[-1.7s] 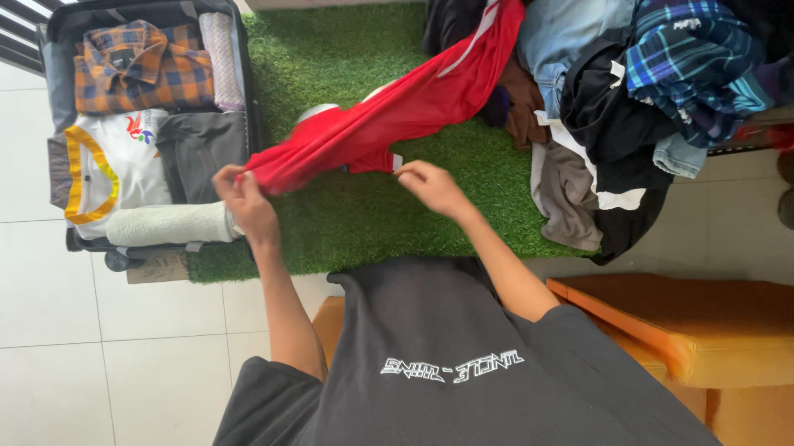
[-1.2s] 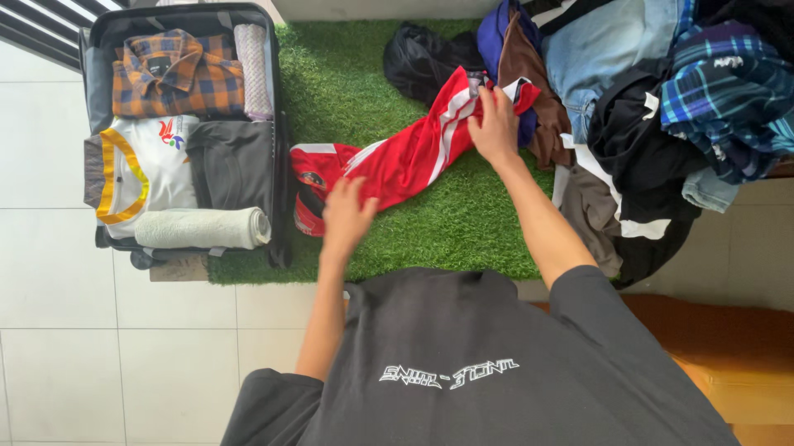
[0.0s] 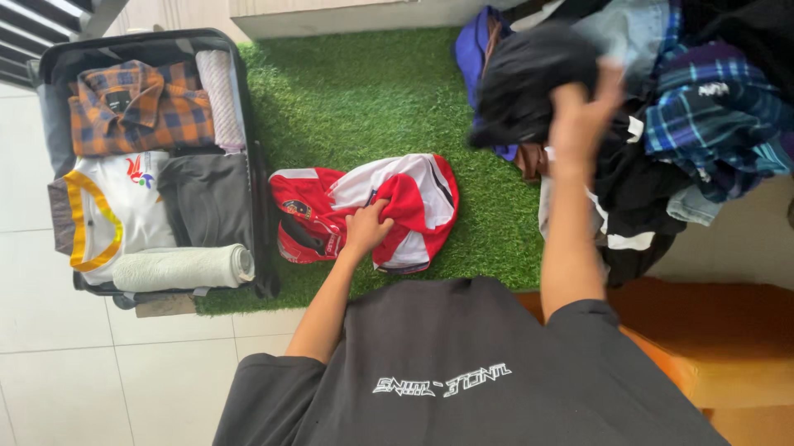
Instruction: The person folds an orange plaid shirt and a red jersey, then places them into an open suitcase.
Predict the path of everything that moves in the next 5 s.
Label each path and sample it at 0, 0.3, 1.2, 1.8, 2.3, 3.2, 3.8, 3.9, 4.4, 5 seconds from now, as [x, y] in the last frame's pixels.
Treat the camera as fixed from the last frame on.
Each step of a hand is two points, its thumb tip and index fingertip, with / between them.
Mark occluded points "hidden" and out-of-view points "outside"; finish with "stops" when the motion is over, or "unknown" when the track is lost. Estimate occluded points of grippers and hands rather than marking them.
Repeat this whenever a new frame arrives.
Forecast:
red and white jersey: [372, 213] [369, 216] [397, 213] [412, 247] [389, 168] [385, 181] [407, 180] [403, 183] [414, 171] [401, 218]
black garment: [533, 82] [752, 83] [726, 88] stops
left hand: [391, 221]/[387, 201] [393, 223]/[389, 206] [334, 242]/[321, 217] [348, 261]/[348, 267] [318, 163]/[297, 145] [284, 227]/[250, 221] [315, 240]/[317, 240] [266, 225]/[273, 213] [372, 216]/[356, 215] [355, 303]/[348, 297]
right hand: [564, 87]/[601, 53] [739, 107]/outside [522, 180]/[528, 179] [482, 272]/[487, 272] [460, 140]/[459, 130] [524, 187]/[539, 174] [501, 226]/[501, 221] [555, 198]/[558, 191] [454, 237]/[466, 211] [452, 293]/[454, 289]

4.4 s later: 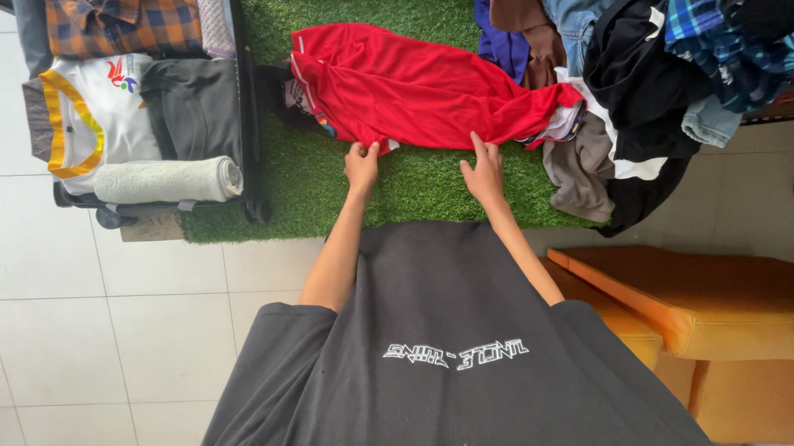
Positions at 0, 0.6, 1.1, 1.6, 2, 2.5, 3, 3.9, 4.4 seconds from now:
red and white jersey: [422, 93] [408, 139] [426, 151] [426, 147] [384, 77] [381, 78] [389, 95] [398, 163] [409, 154]
left hand: [378, 143]/[362, 145] [359, 221]/[352, 219] [373, 204]/[358, 200] [347, 100]/[339, 57] outside [378, 122]/[364, 93] [372, 165]/[347, 133] [352, 255]/[349, 237] [351, 158]/[325, 121]
right hand: [461, 161]/[474, 133] [458, 220]/[460, 219] [501, 196]/[522, 195] [492, 105]/[498, 79] [458, 26]/[466, 16] [469, 96]/[470, 80] [470, 159]/[480, 148] [484, 240]/[490, 233] [513, 119]/[519, 109]

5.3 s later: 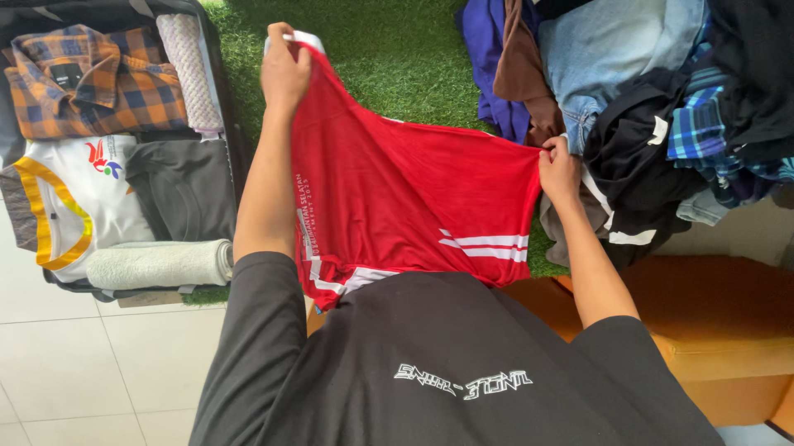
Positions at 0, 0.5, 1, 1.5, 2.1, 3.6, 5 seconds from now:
red and white jersey: [403, 192] [409, 197] [413, 205] [424, 208] [414, 220] [396, 164] [414, 170]
left hand: [302, 48]/[287, 30] [306, 126]/[282, 90] [378, 227]/[359, 194] [373, 235]/[354, 200] [341, 170]/[336, 141] [350, 170]/[338, 145] [351, 255]/[333, 240]
right hand: [538, 152]/[544, 150] [560, 153]/[560, 152] [494, 207]/[507, 185] [492, 213]/[507, 187] [515, 181]/[537, 159] [485, 147]/[493, 122] [493, 222]/[522, 199]

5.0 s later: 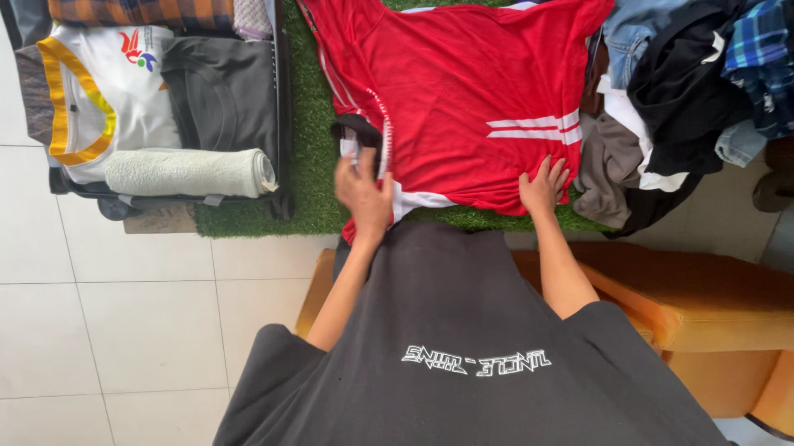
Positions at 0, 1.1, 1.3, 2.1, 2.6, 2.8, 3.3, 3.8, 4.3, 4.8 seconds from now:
red and white jersey: [459, 105] [458, 117] [457, 115] [460, 116] [463, 114] [463, 114] [461, 117] [458, 118] [455, 111] [459, 78]
left hand: [394, 178]/[379, 158] [333, 213]/[333, 196] [326, 198]/[322, 192] [353, 187]/[345, 188] [335, 190]/[320, 177] [333, 182]/[317, 176] [344, 200]/[335, 185] [346, 207]/[324, 187] [377, 168]/[344, 135] [389, 34]/[364, 8]
right hand: [522, 176]/[551, 155] [522, 175]/[552, 158] [520, 176]/[553, 158] [357, 135]/[362, 131] [320, 166]/[332, 170] [317, 163]/[321, 159] [325, 128]/[319, 143] [389, 150]/[387, 134] [506, 187]/[532, 160] [564, 5]/outside

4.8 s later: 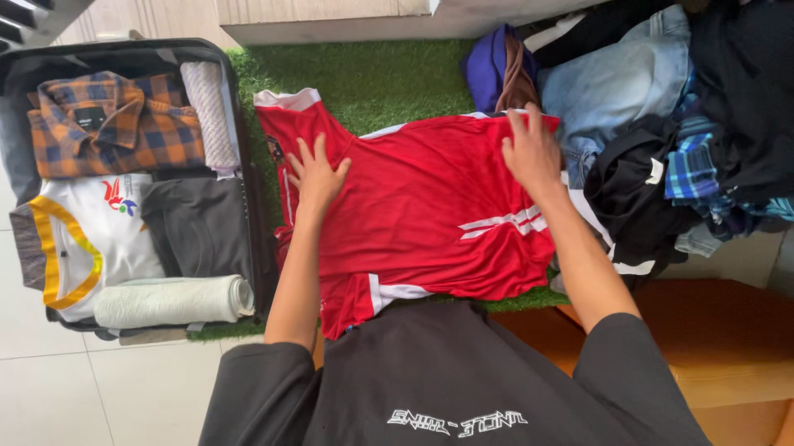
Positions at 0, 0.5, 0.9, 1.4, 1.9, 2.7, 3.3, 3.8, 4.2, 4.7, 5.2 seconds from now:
red and white jersey: [416, 204] [414, 201] [416, 199] [413, 201] [410, 204] [421, 202] [420, 210] [418, 206] [430, 219] [436, 209] [426, 187]
left hand: [347, 164]/[321, 141] [335, 106]/[292, 75] [363, 150]/[331, 111] [381, 118]/[384, 107] [367, 112]/[365, 113] [421, 315]/[421, 294] [401, 306]/[395, 295] [352, 321]/[356, 304] [387, 336]/[374, 324] [341, 114]/[320, 77] [287, 58]/[263, 37]
right hand: [506, 141]/[512, 115] [539, 114]/[540, 107] [520, 138]/[527, 113] [528, 109]/[531, 107] [553, 123]/[557, 114] [543, 268]/[572, 255] [532, 286]/[558, 261] [535, 284]/[545, 282] [553, 261]/[558, 255] [571, 105]/[571, 100] [599, 72]/[605, 67]

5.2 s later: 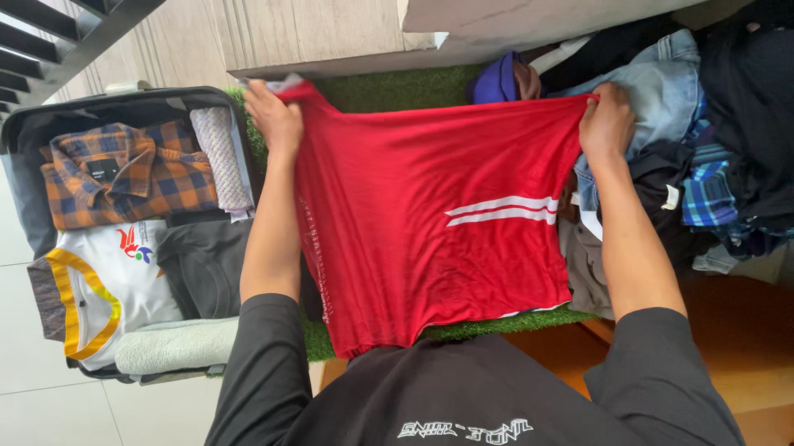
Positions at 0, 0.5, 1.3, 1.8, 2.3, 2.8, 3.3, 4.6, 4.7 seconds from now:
red and white jersey: [424, 213] [433, 227] [426, 228] [433, 236] [431, 234] [421, 234] [422, 218] [419, 209] [424, 211]
left hand: [284, 93]/[259, 76] [385, 257]/[364, 231] [345, 354]/[308, 367] [334, 363]/[318, 356] [339, 356]/[332, 341] [351, 274]/[332, 251] [309, 134]/[267, 102] [354, 278]/[336, 251] [355, 287]/[339, 261]
right hand: [591, 97]/[596, 92] [511, 241]/[512, 228] [546, 305]/[568, 288] [559, 304]/[570, 296] [553, 311]/[552, 304] [533, 240]/[543, 223] [565, 116]/[573, 109] [514, 270]/[521, 246] [507, 287]/[515, 260]

